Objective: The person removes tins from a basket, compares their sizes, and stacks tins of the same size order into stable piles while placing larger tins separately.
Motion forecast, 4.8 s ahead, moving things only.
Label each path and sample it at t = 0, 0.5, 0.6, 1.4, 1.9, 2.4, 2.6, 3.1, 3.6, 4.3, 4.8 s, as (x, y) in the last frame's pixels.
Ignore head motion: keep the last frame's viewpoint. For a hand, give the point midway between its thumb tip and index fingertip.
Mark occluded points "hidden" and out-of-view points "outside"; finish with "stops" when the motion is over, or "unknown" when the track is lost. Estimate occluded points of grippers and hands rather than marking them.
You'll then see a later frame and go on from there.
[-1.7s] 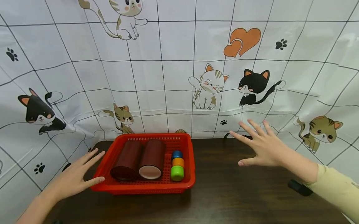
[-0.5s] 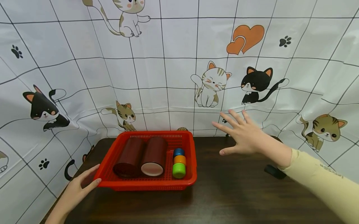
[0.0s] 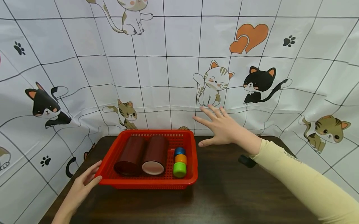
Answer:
small blue tin: (180, 151) (180, 151) (180, 151) (180, 151) (180, 151) (180, 151) (177, 151) (176, 154) (176, 153) (176, 145) (181, 138)
right hand: (194, 130) (181, 129) (178, 130) (171, 135) (174, 144) (173, 150) (174, 151) (174, 154) (173, 153) (173, 145) (178, 138)

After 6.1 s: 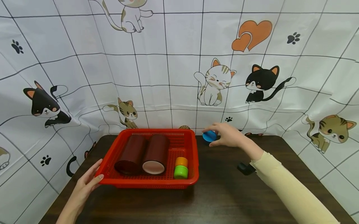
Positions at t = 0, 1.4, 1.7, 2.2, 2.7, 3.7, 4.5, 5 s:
small blue tin: (210, 136) (214, 160) (212, 165) (211, 169) (212, 170) (210, 174) stops
right hand: (203, 139) (209, 161) (208, 165) (207, 170) (208, 170) (206, 162) (190, 140) (178, 144)

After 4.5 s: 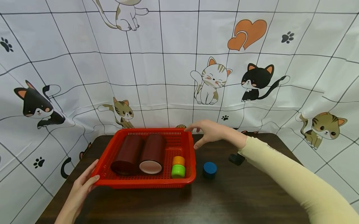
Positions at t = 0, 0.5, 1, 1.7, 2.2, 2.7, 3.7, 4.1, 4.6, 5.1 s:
small orange tin: (178, 161) (178, 161) (178, 161) (178, 161) (178, 161) (176, 161) (176, 161) (175, 156) (175, 149) (184, 145)
right hand: (187, 139) (175, 143) (168, 149) (172, 156) (174, 160) (170, 160) (171, 161) (170, 155) (170, 150) (179, 146)

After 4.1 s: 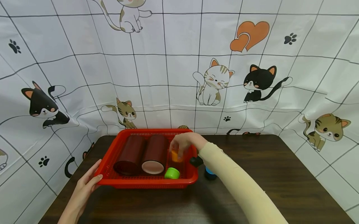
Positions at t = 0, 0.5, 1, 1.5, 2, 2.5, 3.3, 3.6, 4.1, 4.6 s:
small orange tin: (177, 156) (177, 150) (187, 145) (200, 145) (209, 149) (212, 157) (213, 163) stops
right hand: (172, 156) (172, 150) (181, 147) (194, 146) (203, 150) (207, 157) (208, 164) stops

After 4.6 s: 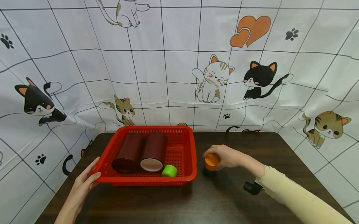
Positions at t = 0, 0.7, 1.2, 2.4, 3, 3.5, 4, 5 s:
right hand: (207, 163) (203, 152) (189, 147) (167, 155) (167, 162) (169, 169) (170, 174) (171, 166)

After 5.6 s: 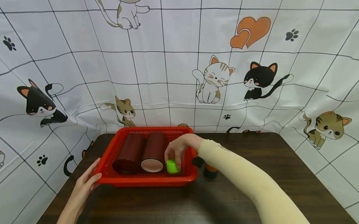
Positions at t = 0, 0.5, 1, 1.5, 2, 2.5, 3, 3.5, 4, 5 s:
small green tin: (172, 166) (175, 156) (182, 147) (192, 143) (201, 142) (208, 147) (212, 151) (213, 154) (214, 157) (214, 158)
right hand: (171, 165) (172, 156) (178, 148) (187, 143) (196, 141) (204, 146) (207, 149) (209, 153) (210, 155) (210, 156)

